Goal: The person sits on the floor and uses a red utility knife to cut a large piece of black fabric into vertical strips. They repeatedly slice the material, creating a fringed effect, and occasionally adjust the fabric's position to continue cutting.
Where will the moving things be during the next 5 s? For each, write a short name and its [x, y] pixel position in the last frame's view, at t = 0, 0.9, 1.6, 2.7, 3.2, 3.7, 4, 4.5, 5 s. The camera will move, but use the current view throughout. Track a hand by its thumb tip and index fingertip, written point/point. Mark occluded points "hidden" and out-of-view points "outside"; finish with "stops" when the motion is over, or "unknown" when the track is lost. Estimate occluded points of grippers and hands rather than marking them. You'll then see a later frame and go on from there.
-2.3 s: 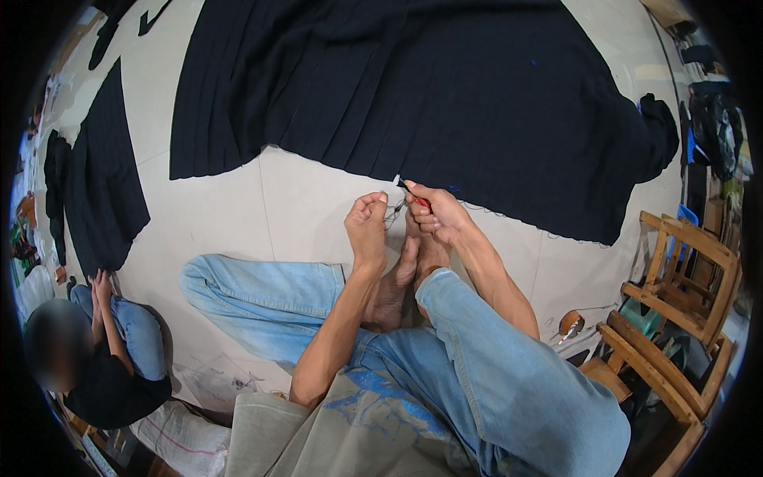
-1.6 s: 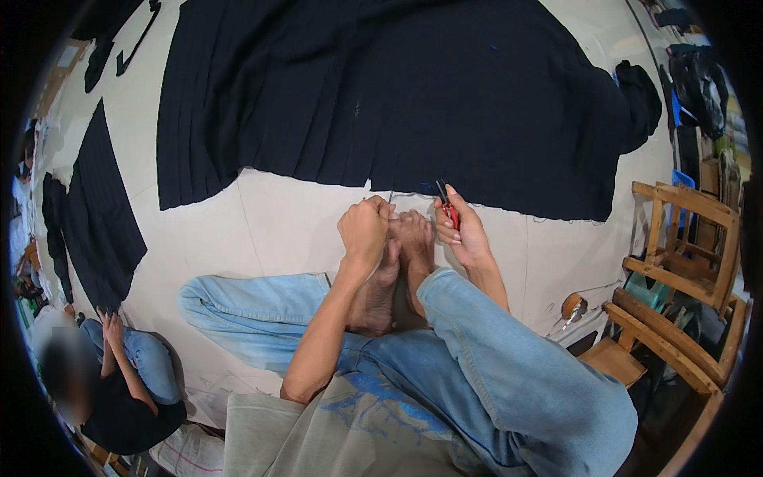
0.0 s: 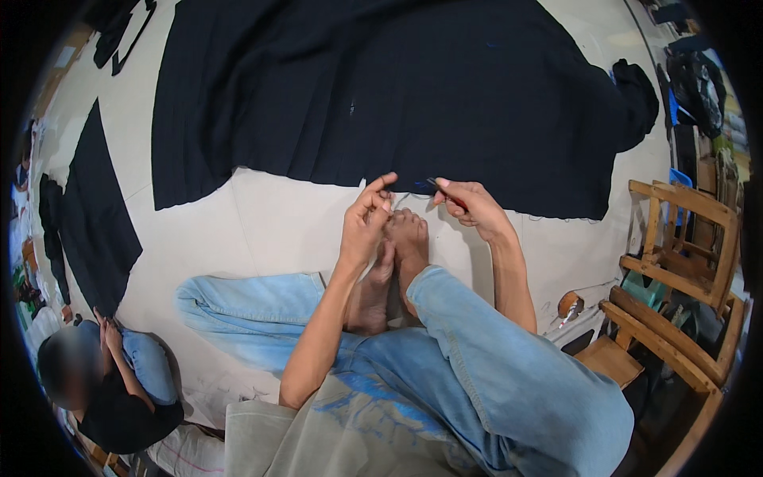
red-handled cutter: [449, 196] [444, 209] [421, 202] [444, 188] [488, 203] [464, 205] [441, 213] [440, 213] [479, 186]
left hand: [385, 200]/[387, 209] [401, 204]/[397, 204] [404, 207]/[401, 210] [406, 205]/[400, 204] [438, 199]/[421, 197] [428, 213]/[423, 212] [427, 217]/[423, 214] [428, 219]/[424, 214] [440, 211]/[438, 212]
right hand: [440, 185]/[435, 206] [443, 200]/[435, 216] [417, 196]/[422, 214] [455, 182]/[451, 204] [476, 204]/[462, 220] [467, 204]/[456, 223] [445, 206]/[448, 225] [438, 207]/[444, 225] [479, 188]/[475, 208]

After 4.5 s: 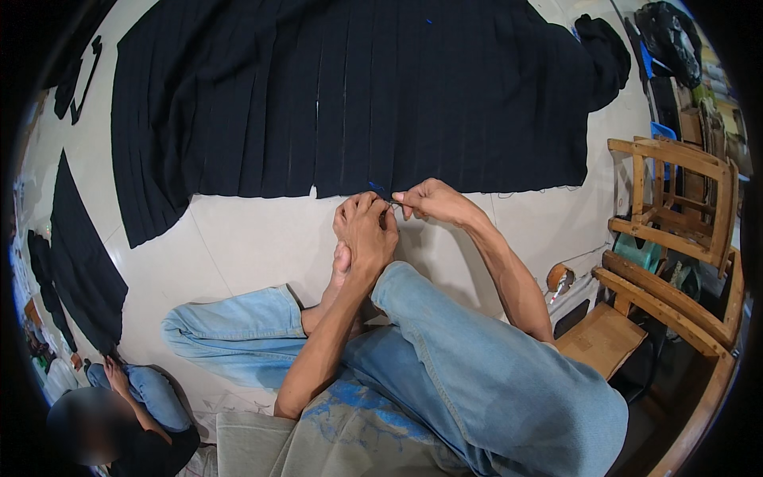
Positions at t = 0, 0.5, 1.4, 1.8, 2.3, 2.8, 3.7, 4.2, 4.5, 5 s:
large black fabric: [337, 81] [337, 81] [337, 81] [337, 81] [337, 81] [337, 81] [314, 65] [306, 79] [287, 94] [282, 111]
red-handled cutter: [402, 204] [438, 170] [438, 195] [424, 205] [427, 203] [539, 182] [570, 193] [582, 197] [520, 201] [305, 223]
bunch of loose black threads: hidden [386, 213] [415, 220] [416, 217] hidden hidden hidden hidden [244, 208] [295, 238]
left hand: [389, 213]/[384, 208] [399, 203]/[396, 205] [415, 203]/[416, 209] [413, 207]/[415, 210] [416, 211]/[419, 212] [415, 158]/[418, 157] [196, 175]/[195, 175] [234, 168]/[236, 168] [231, 200]/[237, 202] [271, 222]/[273, 227]
right hand: [399, 198]/[409, 215] [438, 172]/[438, 194] [443, 191]/[439, 213] [423, 198]/[432, 214] [421, 203]/[429, 209] [532, 170]/[545, 162] [504, 81]/[537, 92] [572, 180]/[578, 183] [411, 172]/[423, 175] [296, 237]/[298, 215]

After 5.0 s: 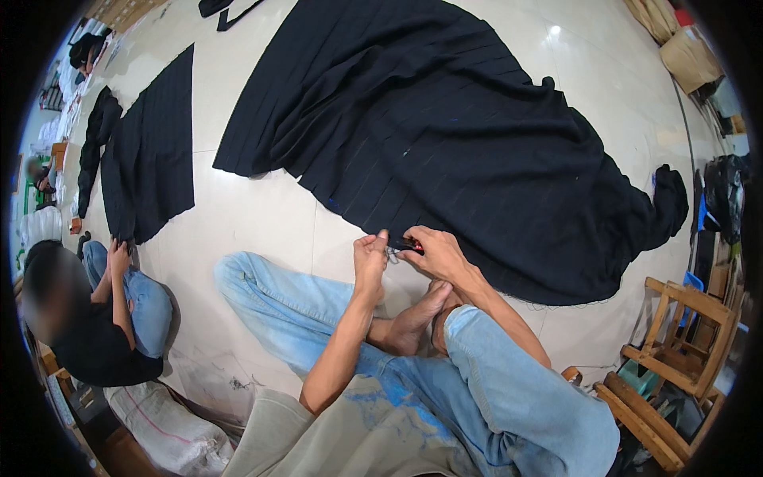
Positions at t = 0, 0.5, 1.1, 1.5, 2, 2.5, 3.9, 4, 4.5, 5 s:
large black fabric: [441, 143] [441, 143] [441, 143] [441, 143] [441, 143] [441, 143] [441, 143] [441, 143] [440, 162] [447, 140]
red-handled cutter: [414, 247] [429, 242] [390, 256] [388, 258] [466, 250] [419, 259] [506, 239] [504, 247] [495, 244] [507, 184]
bunch of loose black threads: [392, 255] [387, 262] [384, 267] [386, 267] [391, 272] [392, 289] hidden hidden [405, 279] [426, 234]
left hand: [381, 231]/[376, 237] [382, 245]/[388, 252] [378, 256]/[386, 265] [379, 258]/[387, 266] [382, 250]/[388, 253] [393, 264]/[400, 271] [394, 255]/[403, 260] [399, 258]/[405, 265] [426, 265]/[423, 279] [444, 224]/[441, 234]
right hand: [402, 254]/[410, 238] [415, 236]/[420, 245] [387, 246]/[392, 268] [385, 246]/[393, 266] [466, 226]/[450, 251] [419, 247]/[422, 274] [496, 232]/[497, 252] [494, 241]/[498, 260] [486, 229]/[492, 244] [502, 175]/[503, 187]

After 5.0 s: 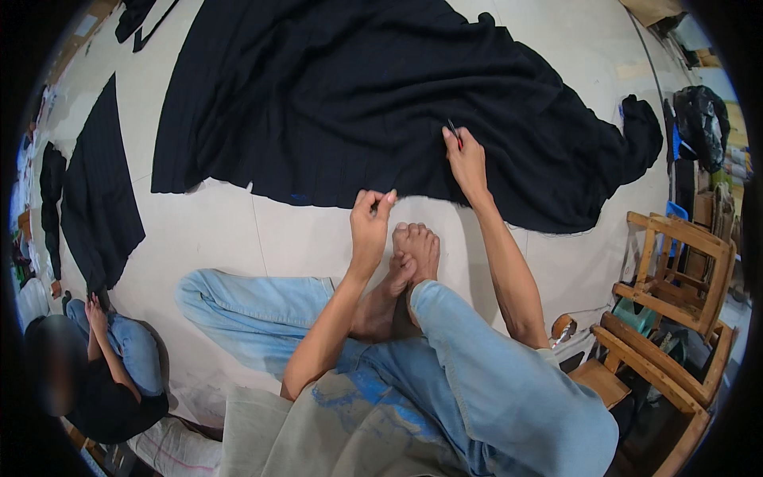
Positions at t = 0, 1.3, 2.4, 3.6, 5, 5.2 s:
large black fabric: [379, 101] [372, 119] [383, 107] [371, 120] [349, 102] [337, 89]
red-handled cutter: [457, 136] [395, 243] [479, 182] [399, 200] hidden [511, 186]
bunch of loose black threads: [374, 207] [388, 252] [385, 241] [378, 255] hidden hidden
left hand: [392, 193]/[392, 203] [385, 247]/[393, 255] [390, 223]/[383, 226] [374, 242]/[385, 246] [377, 222]/[388, 226] [385, 208]/[382, 211]
right hand: [448, 127]/[453, 140] [395, 232]/[410, 249] [464, 173]/[474, 186] [396, 198]/[403, 218] [481, 195]/[480, 203] [502, 177]/[510, 176]

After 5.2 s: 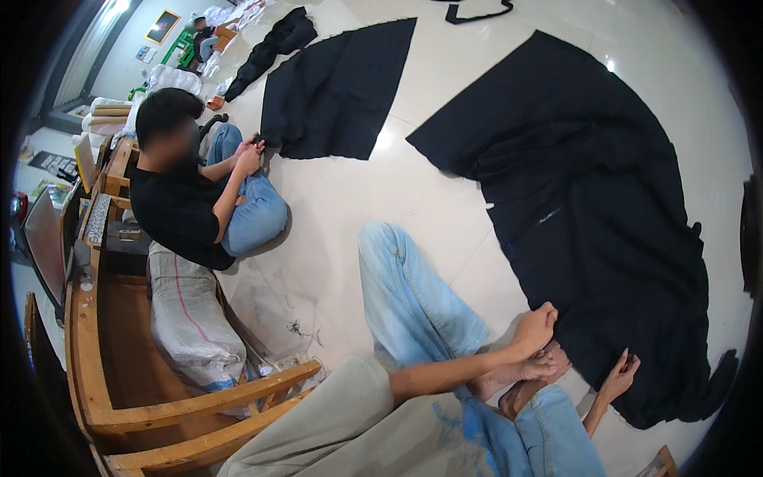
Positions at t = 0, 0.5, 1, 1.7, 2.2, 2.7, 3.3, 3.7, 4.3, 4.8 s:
large black fabric: [587, 203] [592, 195] [612, 220] [593, 220] [593, 220] [593, 220] [593, 220] [593, 220] [619, 203] [693, 183]
red-handled cutter: [627, 364] [624, 379] [621, 393] [556, 310] [604, 345] [633, 338] [634, 353] hidden hidden hidden
bunch of loose black threads: hidden hidden [530, 234] [506, 300] [311, 315] [282, 336] [291, 319] stops
left hand: [558, 313]/[552, 313] [580, 262]/[572, 233] [531, 236]/[527, 229] [501, 278]/[501, 282] [297, 298]/[299, 292] [276, 334]/[261, 313] [284, 285]/[270, 264] [519, 225]/[493, 198] [542, 157]/[538, 152] [584, 21]/[578, 21]
right hand: [628, 353]/[632, 356] [638, 365]/[647, 372] [621, 379]/[638, 380] [552, 302]/[558, 295] [606, 336]/[606, 334] [626, 333]/[624, 327] [628, 352]/[625, 349] [629, 402]/[622, 414] [667, 448]/[669, 440] unknown

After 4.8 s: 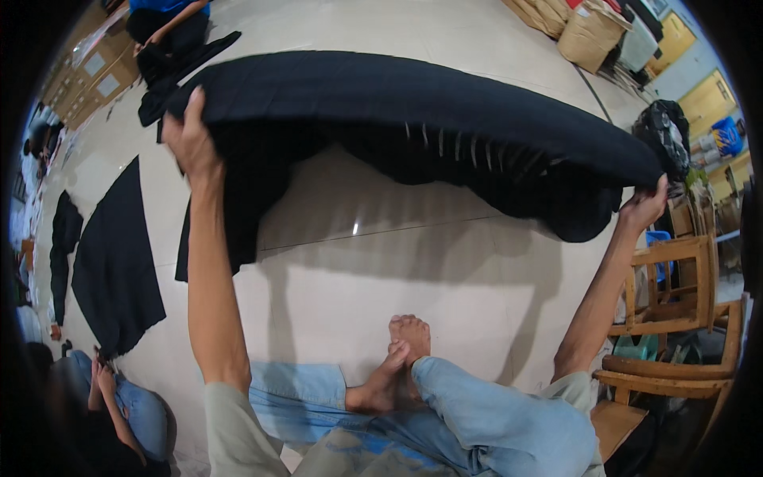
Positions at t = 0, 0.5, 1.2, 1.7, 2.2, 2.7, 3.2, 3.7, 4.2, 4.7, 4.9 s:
large black fabric: [387, 113] [372, 201] [359, 202] [369, 196] stops
red-handled cutter: hidden [527, 278] [504, 261] [415, 274] [400, 287] [369, 292] [373, 288] [434, 292] [419, 294] [388, 301] [387, 300]
left hand: [200, 91]/[201, 92] [255, 256]/[251, 255] [306, 216]/[292, 197] [366, 290]/[348, 292] [362, 289]/[362, 293] [358, 297]/[362, 296] [359, 295]/[364, 295] [380, 284]/[377, 287] [379, 297]/[384, 305] [375, 302]/[384, 306] [376, 303]/[385, 307]
right hand: [662, 180]/[655, 176] [522, 276]/[521, 290] [499, 251]/[501, 259] [403, 270]/[405, 277] [400, 286]/[398, 299] [364, 284]/[375, 302] [368, 279]/[379, 298] [430, 272]/[423, 294] [415, 278]/[411, 300] [381, 294]/[395, 311] [380, 293]/[393, 311]

